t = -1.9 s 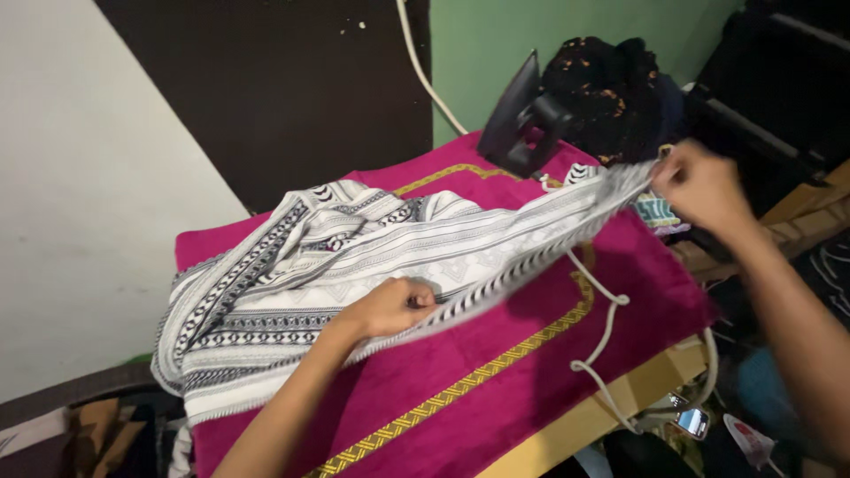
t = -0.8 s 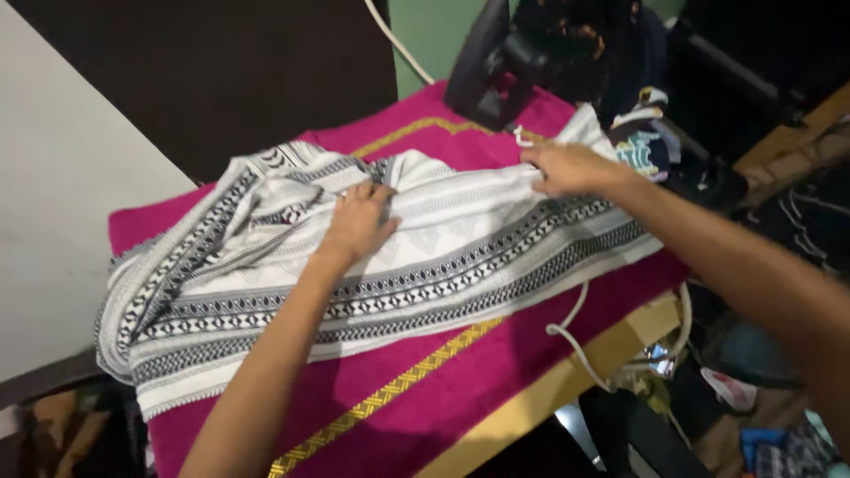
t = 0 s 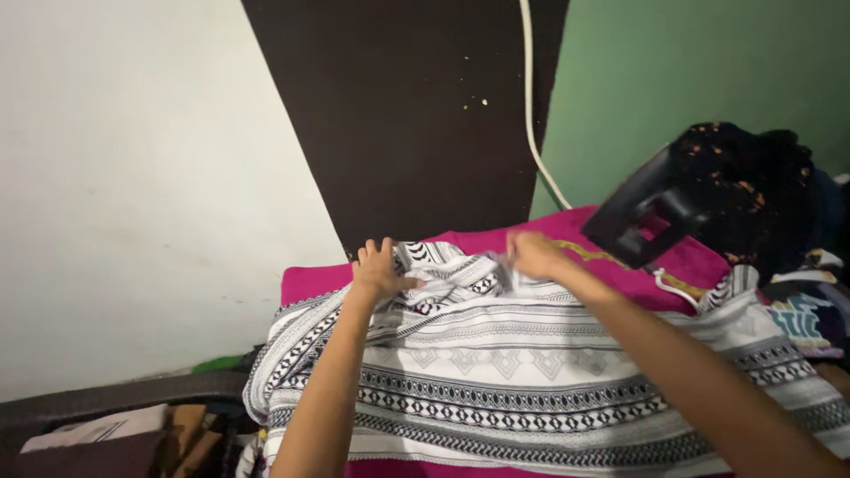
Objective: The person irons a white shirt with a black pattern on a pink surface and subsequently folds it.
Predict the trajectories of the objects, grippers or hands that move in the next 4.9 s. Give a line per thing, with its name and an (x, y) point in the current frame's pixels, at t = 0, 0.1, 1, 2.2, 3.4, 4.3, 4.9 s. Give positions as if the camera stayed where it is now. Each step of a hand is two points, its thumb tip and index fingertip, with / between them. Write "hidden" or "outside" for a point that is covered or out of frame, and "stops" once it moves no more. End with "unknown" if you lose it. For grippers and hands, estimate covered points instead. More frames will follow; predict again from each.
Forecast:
white shirt with black pattern: (511, 352) (514, 342) (522, 375) (509, 371) (510, 358) (514, 380) (524, 380)
left hand: (418, 284)/(398, 250) (412, 285)/(387, 246) (376, 369)/(408, 348) (426, 447)/(429, 420) (394, 430)/(417, 394) (417, 457)/(433, 423) (453, 455)/(447, 450)
right hand: (512, 258)/(513, 251) (533, 190)/(528, 186) (743, 363)/(695, 314) outside/(847, 395) (806, 394)/(772, 358) (793, 437)/(755, 380) (696, 436)/(697, 423)

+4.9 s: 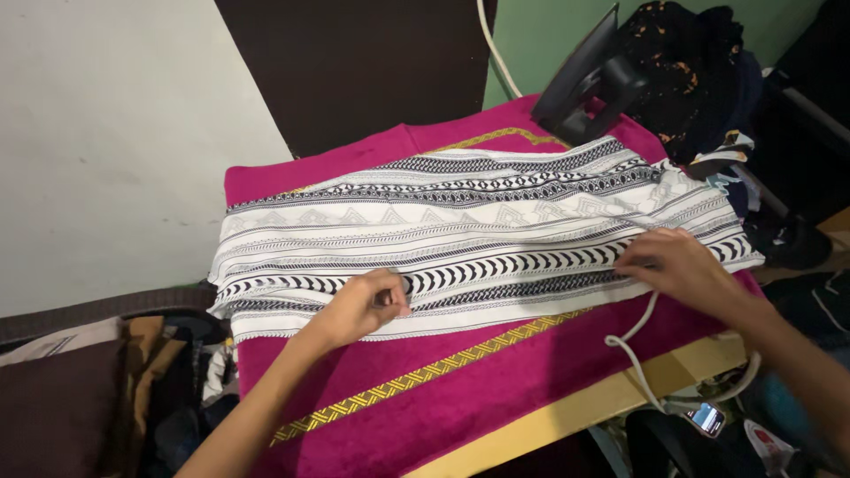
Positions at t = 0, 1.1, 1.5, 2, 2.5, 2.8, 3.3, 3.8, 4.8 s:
white shirt with black pattern: (471, 243) (479, 240) (484, 237) (444, 247) (436, 244) (436, 249) (432, 230) (429, 241) (503, 223)
left hand: (407, 313)/(401, 310) (402, 309)/(405, 296) (350, 313)/(351, 290) (238, 297)/(232, 279) (193, 342)/(267, 351) (175, 285)/(216, 266) (129, 317)/(144, 294) (64, 335)/(84, 297) (438, 199)/(438, 191)
right hand: (620, 274)/(622, 264) (634, 293)/(625, 279) (522, 301)/(519, 264) (307, 306)/(312, 298) (296, 351)/(296, 310) (300, 344)/(284, 297) (383, 283)/(340, 273) (325, 353)/(312, 305) (521, 171)/(461, 158)

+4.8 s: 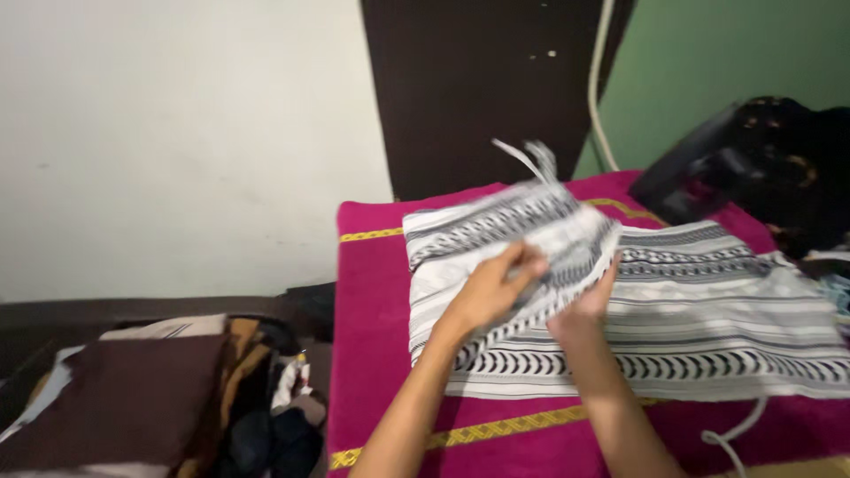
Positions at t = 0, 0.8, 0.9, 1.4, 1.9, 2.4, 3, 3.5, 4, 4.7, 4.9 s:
white shirt with black pattern: (598, 299) (626, 313) (618, 312) (591, 307) (613, 313) (531, 320) (522, 328) (498, 307) (455, 301) (491, 304) (496, 309)
left hand: (537, 265)/(535, 256) (506, 341)/(470, 295) (504, 348)/(467, 296) (437, 340)/(430, 335) (463, 300)/(426, 291) (347, 278)/(360, 279) (330, 301)/(322, 298) (460, 361)/(461, 339) (338, 305)/(329, 276) (331, 370)/(331, 347) (293, 321)/(306, 333)
right hand: (623, 252)/(561, 229) (583, 271)/(600, 244) (498, 240)/(507, 220) (432, 208)/(438, 208) (503, 247)/(534, 204) (487, 271)/(517, 237) (472, 286)/(515, 261) (356, 194)/(345, 204) (341, 190)/(339, 185) (430, 259)/(451, 244) (428, 260)/(445, 242)

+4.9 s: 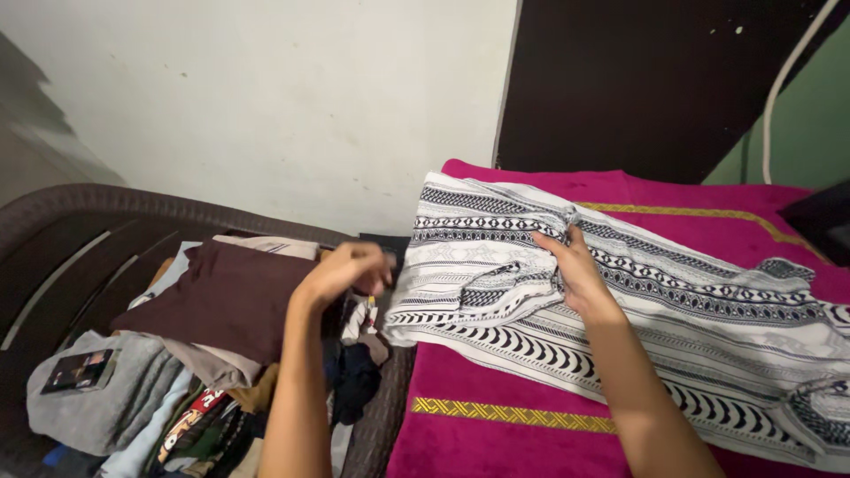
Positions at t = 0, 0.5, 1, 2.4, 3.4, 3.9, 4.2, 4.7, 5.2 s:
white shirt with black pattern: (598, 305) (592, 315) (560, 305) (668, 354) (687, 289) (619, 105) (577, 269) (578, 285) (570, 280)
left hand: (393, 268)/(398, 281) (396, 257)/(411, 259) (420, 201)/(440, 203) (595, 247)/(561, 247) (536, 157)/(543, 183) (525, 60)/(520, 63) (484, 315)/(489, 309) (505, 249)/(487, 249) (519, 224)/(492, 202)
right hand: (536, 239)/(553, 222) (512, 254)/(545, 217) (546, 236)/(560, 214) (605, 358)/(646, 330) (755, 270)/(757, 245) (777, 128)/(748, 83) (656, 335)/(618, 301) (657, 308)/(672, 268) (668, 250)/(692, 235)

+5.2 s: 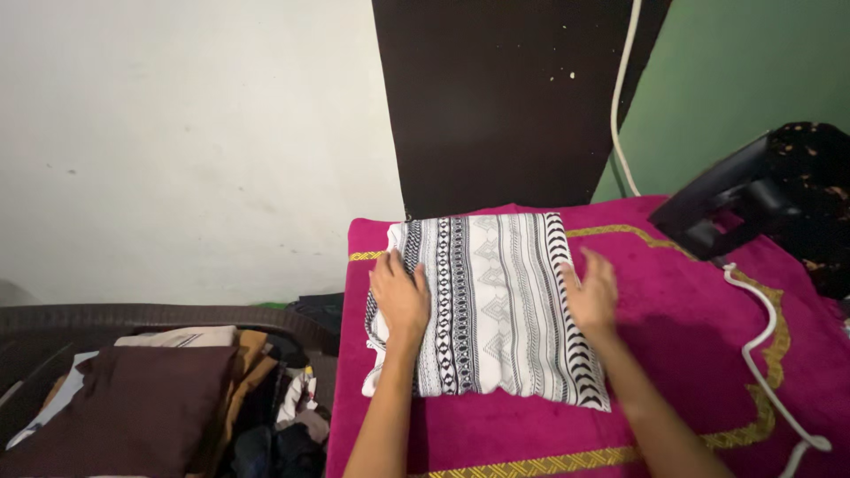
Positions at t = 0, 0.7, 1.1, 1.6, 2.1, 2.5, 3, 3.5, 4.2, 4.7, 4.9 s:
black clothes iron: (728, 202) (728, 202) (728, 202) (728, 202) (728, 202) (728, 202) (728, 202) (605, 242) (501, 261) (487, 250) (495, 283)
left hand: (421, 265)/(393, 249) (404, 224)/(409, 238) (386, 231)/(390, 245) (430, 346)/(419, 356) (409, 377)/(399, 376) (391, 365)/(360, 378) (441, 281)/(422, 256) (397, 275)/(389, 261) (390, 277)/(388, 257) stops
right hand: (556, 264)/(574, 247) (537, 221)/(554, 222) (541, 226)/(555, 219) (573, 346)/(574, 357) (595, 346)/(593, 351) (583, 363)/(599, 352) (714, 247)/(758, 239) (582, 224)/(612, 198) (457, 247)/(485, 232) (445, 235)/(470, 218) (453, 274)/(479, 254)

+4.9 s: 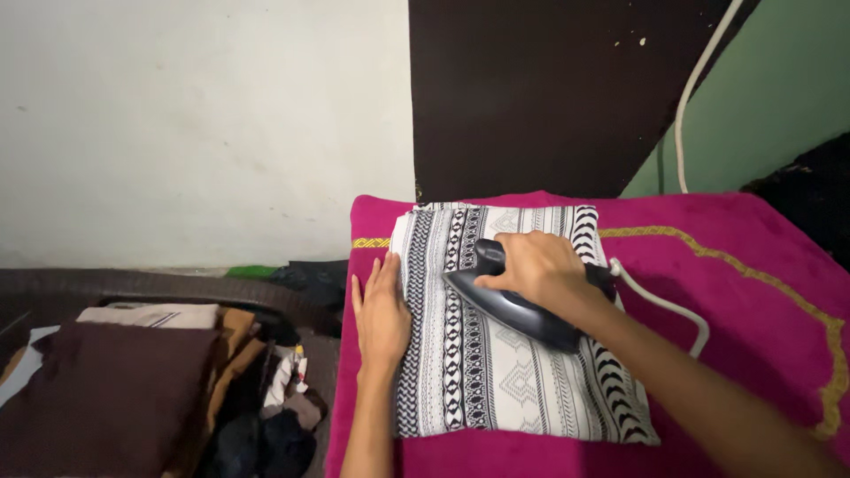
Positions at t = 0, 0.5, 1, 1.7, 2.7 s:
white shirt with black pattern: (509, 325) (509, 325) (509, 325) (503, 326) (221, 359)
black clothes iron: (525, 299) (586, 248) (767, 209) (794, 243) hidden
left hand: (394, 286)/(394, 256) (400, 280)/(392, 256) (559, 266)/(526, 221) (423, 322)/(365, 309) (40, 418)/(69, 380)
right hand: (477, 287)/(508, 263) (550, 216)/(587, 188) outside/(819, 204) (607, 319)/(645, 305) (281, 264)/(260, 250)

